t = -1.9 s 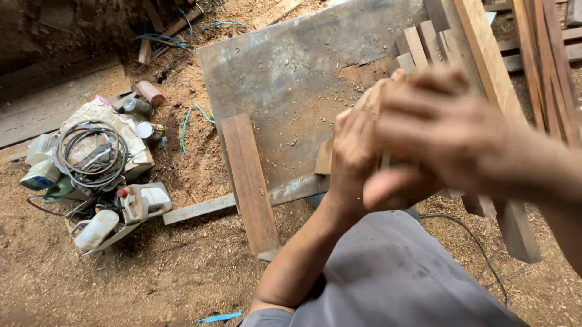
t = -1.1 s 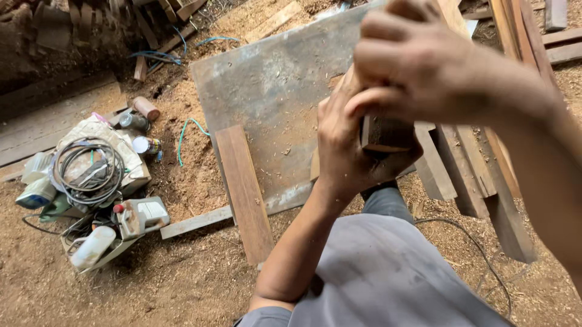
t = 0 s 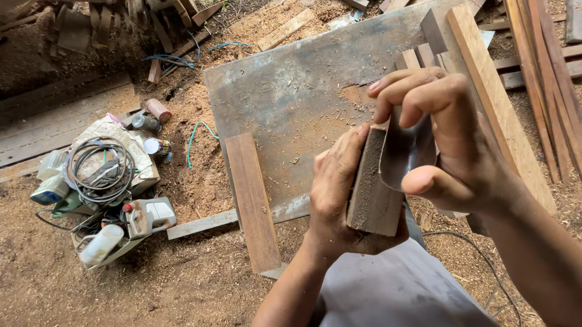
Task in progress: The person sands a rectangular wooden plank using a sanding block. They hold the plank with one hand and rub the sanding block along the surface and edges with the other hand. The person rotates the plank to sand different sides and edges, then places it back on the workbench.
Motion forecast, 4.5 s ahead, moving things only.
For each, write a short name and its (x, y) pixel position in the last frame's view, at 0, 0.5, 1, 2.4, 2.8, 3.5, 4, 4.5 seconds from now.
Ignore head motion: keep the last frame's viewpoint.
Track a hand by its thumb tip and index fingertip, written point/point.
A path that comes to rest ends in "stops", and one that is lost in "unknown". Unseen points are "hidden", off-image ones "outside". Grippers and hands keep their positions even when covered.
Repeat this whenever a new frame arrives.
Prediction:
mitre-cut wooden plank: (373, 186) (366, 189) (367, 192) (372, 182) (368, 189) (369, 169) (379, 172) (376, 184)
dark folded sandpaper: (405, 150) (398, 157) (377, 195) (375, 194) (383, 186) (389, 145) (400, 139) (393, 196)
left hand: (396, 201)/(355, 128) (395, 200)/(352, 132) (405, 206)/(378, 147) (407, 206)/(372, 142) (408, 205)/(368, 139) (408, 189)/(364, 116) (407, 192)/(361, 122) (409, 196)/(360, 118)
right hand: (409, 197)/(402, 118) (399, 199)/(390, 134) (369, 266)/(335, 179) (375, 237)/(342, 158) (384, 235)/(347, 166) (387, 193)/(360, 128) (400, 199)/(363, 129) (405, 241)/(358, 161)

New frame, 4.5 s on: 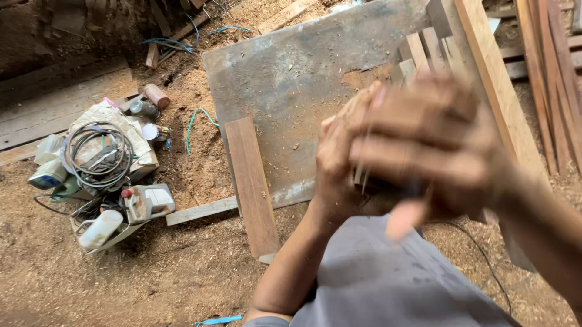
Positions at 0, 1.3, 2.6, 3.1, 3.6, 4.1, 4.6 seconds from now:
mitre-cut wooden plank: (382, 168) (399, 145) (403, 133) (375, 177) (374, 181) (387, 147) (386, 178)
dark folded sandpaper: (400, 177) (409, 192) (412, 189) (403, 165) (403, 162) (393, 179) (407, 163)
left hand: (415, 182)/(369, 99) (425, 187)/(369, 100) (416, 184)/(367, 104) (400, 181)/(363, 115) (401, 194)/(364, 111) (379, 162)/(362, 122) (402, 187)/(376, 128)
right hand: (409, 223)/(365, 142) (415, 265)/(375, 197) (411, 265)/(365, 203) (396, 216)/(361, 151) (385, 239)/(351, 177) (373, 246)/(341, 185) (416, 225)/(359, 162)

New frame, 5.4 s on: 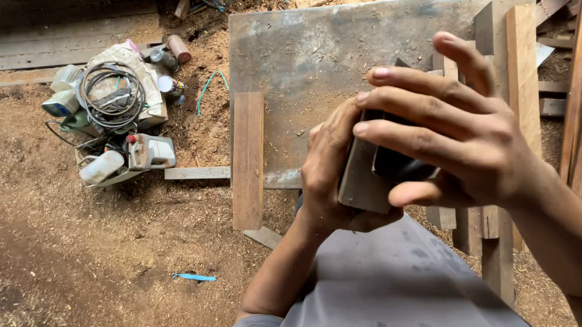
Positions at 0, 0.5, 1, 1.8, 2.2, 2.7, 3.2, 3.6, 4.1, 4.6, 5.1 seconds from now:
mitre-cut wooden plank: (366, 177) (365, 193) (382, 190) (387, 179) (385, 169) (387, 138) (384, 156) (380, 167) (381, 156) (378, 183) (374, 168)
dark folded sandpaper: (405, 150) (396, 183) (399, 190) (422, 126) (429, 104) (411, 173) (406, 153) (390, 149) (393, 79) (380, 181) (374, 155)
left hand: (390, 192)/(349, 119) (394, 201)/(353, 123) (413, 205)/(369, 116) (417, 193)/(366, 112) (415, 192)/(366, 111) (410, 178)/(365, 107) (428, 184)/(380, 98) (419, 174)/(381, 97) (413, 178)/(394, 128) (417, 195)/(389, 132) (415, 194)/(392, 140)
right hand: (394, 222)/(357, 156) (385, 238)/(347, 173) (403, 236)/(360, 163) (426, 221)/(375, 165) (415, 196)/(378, 137) (410, 263)/(360, 212) (412, 211)/(361, 174) (407, 210)/(355, 176) (377, 162)/(334, 127) (392, 254)/(334, 208) (377, 217)/(334, 175)

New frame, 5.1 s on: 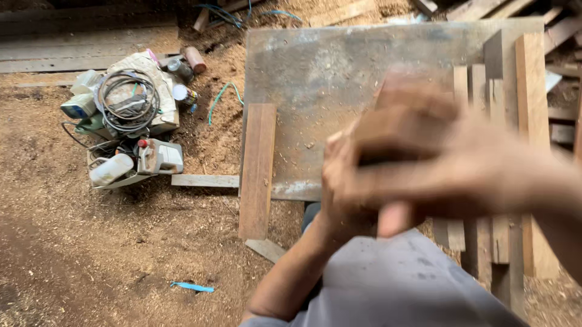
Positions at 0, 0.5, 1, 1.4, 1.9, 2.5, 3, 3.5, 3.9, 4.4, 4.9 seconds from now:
mitre-cut wooden plank: (387, 173) (392, 190) (422, 143) (404, 178) (419, 133) (390, 174) (387, 166) (414, 149) (347, 194) (335, 197) (318, 191)
dark folded sandpaper: (391, 156) (404, 117) (396, 197) (421, 107) (402, 186) (426, 141) (397, 183) (388, 171) (362, 172) (337, 186) (325, 191)
left hand: (425, 202)/(407, 147) (416, 196)/(390, 133) (413, 182)/(397, 128) (423, 193)/(384, 119) (417, 167)/(390, 113) (427, 193)/(396, 120) (414, 202)/(409, 139) (394, 207)/(401, 143) (377, 197)/(346, 146) (351, 224)/(349, 164) (349, 203)/(340, 152)
right hand: (389, 217)/(350, 173) (398, 211)/(351, 164) (410, 267)/(356, 223) (404, 192)/(385, 152) (405, 248)/(358, 201) (405, 197)/(370, 134) (397, 234)/(352, 177) (380, 264)/(342, 203) (355, 253)/(311, 187) (341, 265)/(300, 224) (322, 249)/(300, 220)

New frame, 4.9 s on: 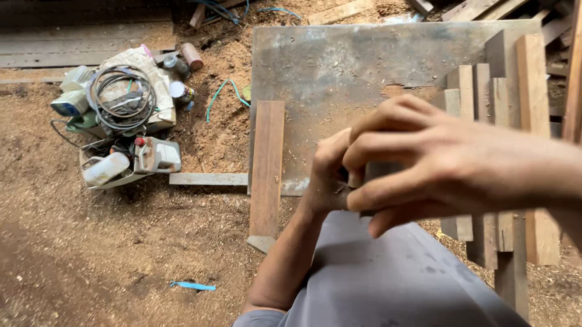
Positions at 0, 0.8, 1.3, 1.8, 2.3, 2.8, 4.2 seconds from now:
mitre-cut wooden plank: (359, 177) (363, 140) (355, 157) (384, 154) (416, 135) (424, 128) (444, 120)
dark folded sandpaper: (382, 173) (357, 160) (400, 141) (441, 122) (400, 167) (406, 168) (428, 152)
left hand: (394, 187)/(381, 137) (369, 181)/(365, 144) (380, 179)/(372, 135) (413, 170)/(380, 124) (401, 168)/(384, 128) (404, 184)/(398, 104) (429, 190)/(424, 101)
right hand: (382, 231)/(356, 203) (338, 212)/(323, 169) (338, 205)/(332, 145) (394, 156)/(413, 128) (362, 200)/(370, 174) (368, 218)/(368, 190) (402, 196)/(392, 173)

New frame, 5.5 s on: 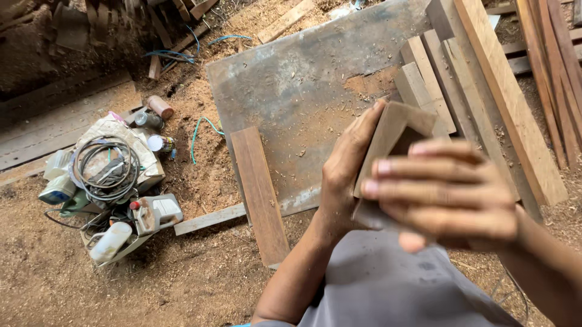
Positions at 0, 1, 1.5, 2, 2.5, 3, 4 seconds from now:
mitre-cut wooden plank: (391, 136) (430, 125) (436, 141) (440, 119) (443, 158) (431, 113) (433, 112)
dark folded sandpaper: (400, 177) (453, 158) (456, 72) (450, 166) (453, 95) (441, 172) (438, 168)
left hand: (418, 196)/(376, 109) (451, 167)/(395, 101) (462, 168)/(404, 101) (465, 164)/(405, 95) (463, 162)/(410, 97) (454, 149)/(397, 88) (440, 142)/(378, 97)
right hand: (393, 209)/(387, 191) (450, 218)/(442, 196) (464, 106)/(455, 80) (477, 228)/(447, 210) (469, 143)/(441, 126) (477, 230)/(445, 206) (481, 225)/(446, 206)

